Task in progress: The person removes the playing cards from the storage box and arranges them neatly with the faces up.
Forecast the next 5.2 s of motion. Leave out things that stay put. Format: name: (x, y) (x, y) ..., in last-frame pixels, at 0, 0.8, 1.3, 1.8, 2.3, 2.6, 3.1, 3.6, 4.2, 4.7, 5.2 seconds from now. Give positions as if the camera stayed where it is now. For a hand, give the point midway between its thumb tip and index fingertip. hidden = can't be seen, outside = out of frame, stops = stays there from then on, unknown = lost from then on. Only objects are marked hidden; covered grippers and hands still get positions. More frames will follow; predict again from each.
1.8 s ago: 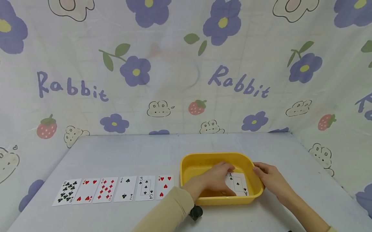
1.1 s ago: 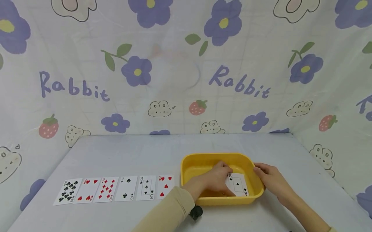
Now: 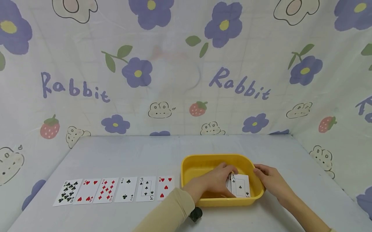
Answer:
ace of clubs card: (240, 186) (241, 186) (241, 185) (212, 178) (168, 212) (166, 220) (167, 221) (165, 222) (167, 223) (167, 221) (171, 229)
left hand: (236, 180) (237, 180) (237, 178) (206, 168) (168, 201) (168, 207) (168, 209) (165, 209) (167, 201) stops

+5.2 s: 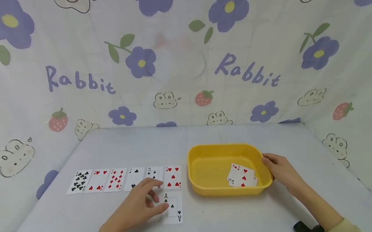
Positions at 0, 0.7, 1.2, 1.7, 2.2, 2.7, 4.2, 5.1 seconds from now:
three of hearts card: (241, 176) (241, 176) (243, 177) (243, 177) (244, 177) (242, 176) (237, 159) (158, 194)
left hand: (172, 188) (232, 162) (237, 168) (239, 169) (240, 167) (239, 167) (233, 155) (160, 186)

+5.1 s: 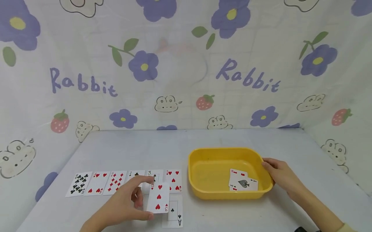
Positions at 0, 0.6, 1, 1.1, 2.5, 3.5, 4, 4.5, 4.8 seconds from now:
three of hearts card: (159, 197) (150, 208) (149, 209) (149, 209) (150, 211) (150, 203) stops
ace of spades card: (244, 184) (244, 184) (244, 184) (244, 184) (244, 184) (244, 184) (243, 186) (238, 182) (237, 177)
left hand: (160, 189) (153, 198) (153, 200) (154, 199) (154, 192) (236, 171) (234, 173) (227, 171) (226, 172)

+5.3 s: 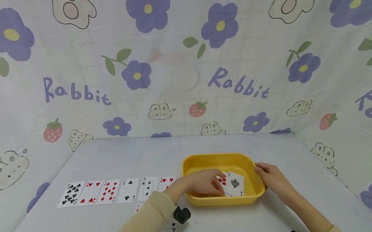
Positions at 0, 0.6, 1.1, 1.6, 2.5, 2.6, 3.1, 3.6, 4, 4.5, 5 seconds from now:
ace of spades card: (235, 184) (236, 183) (237, 184) (237, 184) (234, 181) (234, 181) (232, 176) (208, 174) (159, 195) (122, 210) (117, 221)
left hand: (224, 179) (231, 173) (232, 173) (234, 175) (233, 173) (233, 173) (231, 170) (208, 169) (163, 187) (132, 202) (126, 209)

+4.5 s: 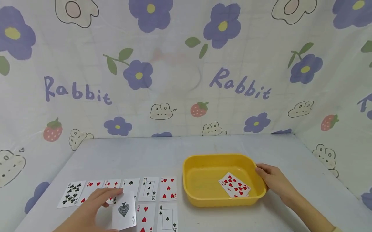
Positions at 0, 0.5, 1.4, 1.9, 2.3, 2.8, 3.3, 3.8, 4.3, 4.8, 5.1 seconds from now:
ace of spades card: (124, 210) (118, 221) stops
left hand: (133, 202) (127, 209) (133, 200) (188, 175) (223, 171) (226, 176) (232, 176) (235, 178) stops

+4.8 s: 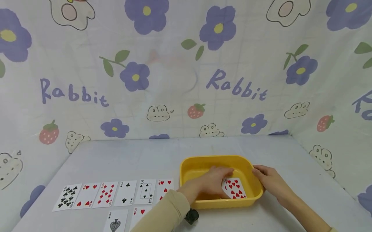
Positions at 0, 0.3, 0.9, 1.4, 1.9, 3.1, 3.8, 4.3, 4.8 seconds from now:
ten of hearts card: (235, 188) (236, 189) (234, 189) (234, 188) (235, 187) (234, 187) (232, 189) (232, 189) (227, 175)
left hand: (233, 178) (234, 180) (233, 180) (232, 182) (235, 180) (234, 180) (232, 182) (233, 181) (227, 170)

